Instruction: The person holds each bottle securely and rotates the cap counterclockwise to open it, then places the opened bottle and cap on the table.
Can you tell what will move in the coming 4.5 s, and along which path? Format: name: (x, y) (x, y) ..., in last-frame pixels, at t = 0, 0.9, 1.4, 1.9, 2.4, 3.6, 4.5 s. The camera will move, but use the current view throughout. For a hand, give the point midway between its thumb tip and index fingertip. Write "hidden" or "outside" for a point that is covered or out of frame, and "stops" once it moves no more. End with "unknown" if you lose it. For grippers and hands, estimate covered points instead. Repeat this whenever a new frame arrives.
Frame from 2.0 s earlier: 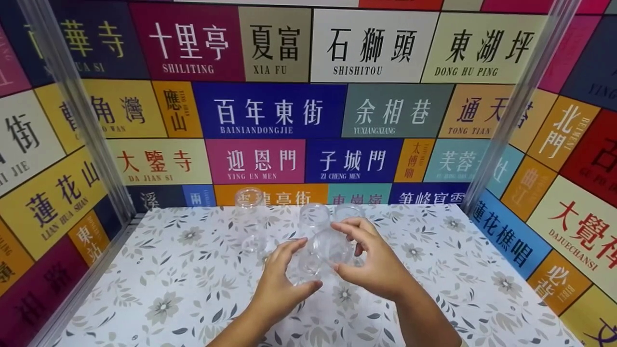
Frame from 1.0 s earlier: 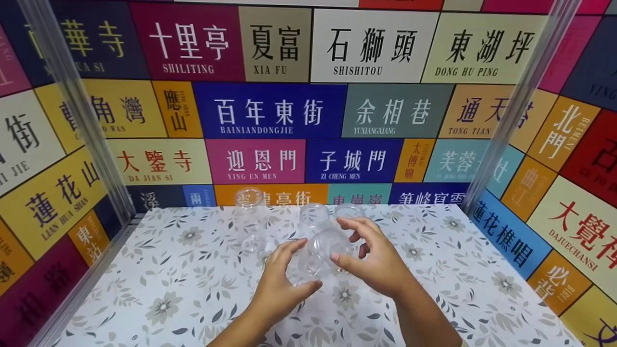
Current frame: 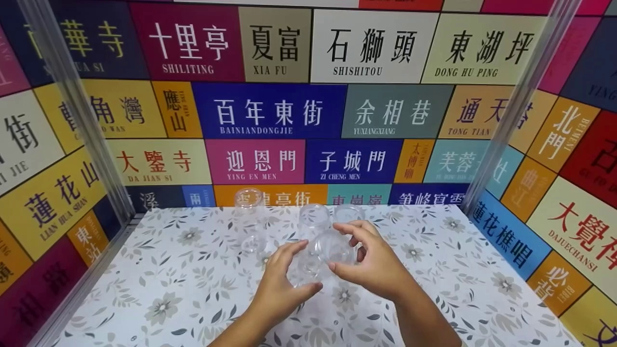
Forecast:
clear plastic bottle: (310, 264) (312, 265) (307, 256) (287, 241) (279, 230) stops
clear round cap: (334, 249) (335, 249) (333, 239) (354, 226) (390, 217) (406, 247) (398, 252)
left hand: (321, 259) (322, 259) (315, 252) (293, 235) (285, 226) stops
right hand: (336, 241) (333, 245) (341, 235) (358, 222) (398, 211) (417, 242) (416, 246)

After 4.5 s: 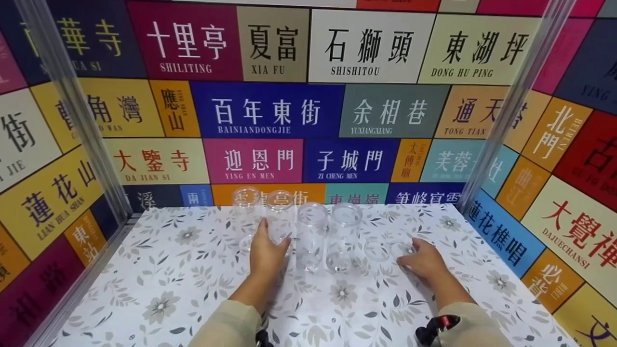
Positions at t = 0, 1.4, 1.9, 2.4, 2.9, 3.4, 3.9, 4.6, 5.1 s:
clear plastic bottle: (310, 236) (310, 236) (311, 236) (311, 236) (307, 238) (305, 241) (306, 249) (314, 256) (315, 260)
clear round cap: (311, 212) (311, 212) (312, 213) (311, 212) (308, 213) (311, 216) (320, 228) (333, 238) (337, 244)
left hand: (282, 223) (310, 236) (315, 237) (317, 238) (312, 240) (309, 242) (309, 247) (317, 256) (319, 260)
right hand: (412, 244) (389, 215) (380, 209) (374, 210) (364, 214) (352, 220) (346, 226) (341, 231) (340, 234)

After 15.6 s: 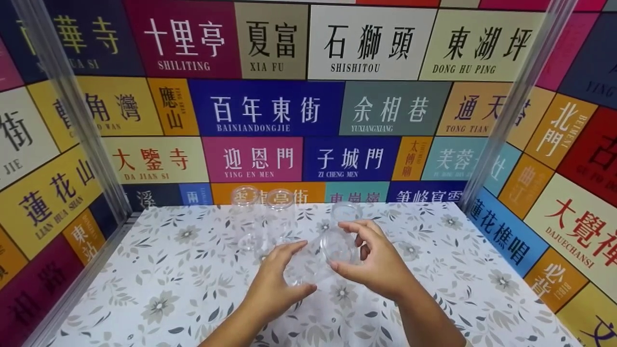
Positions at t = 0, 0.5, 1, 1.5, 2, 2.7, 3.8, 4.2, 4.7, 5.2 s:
clear plastic bottle: (312, 260) (313, 260) (313, 259) (310, 251) (305, 241) (310, 232) (310, 231) (310, 231) (311, 227) (313, 223)
clear round cap: (336, 245) (337, 245) (338, 244) (338, 233) (354, 225) (403, 219) (427, 237) (433, 247) (433, 251) (433, 253)
left hand: (317, 259) (318, 259) (317, 259) (314, 253) (309, 243) (315, 230) (315, 232) (314, 233) (309, 236) (312, 240)
right hand: (340, 240) (343, 240) (344, 239) (350, 231) (362, 224) (405, 211) (432, 228) (439, 238) (444, 246) (444, 246)

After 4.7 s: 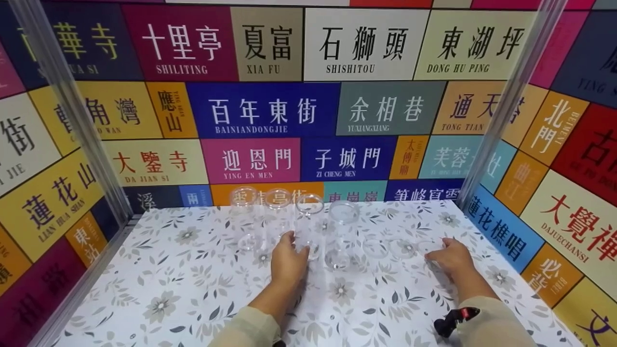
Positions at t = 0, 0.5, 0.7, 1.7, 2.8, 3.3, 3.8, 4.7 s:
clear plastic bottle with cap: (340, 235) (340, 235) (340, 235) (340, 235) (339, 234) (336, 234) (326, 235) (317, 240)
left hand: (307, 235) (311, 239) (314, 238) (340, 240) (344, 240) (339, 239) (326, 242) (315, 247)
right hand: (441, 243) (442, 243) (442, 235) (394, 210) (353, 210) (354, 209) (352, 210) (348, 216)

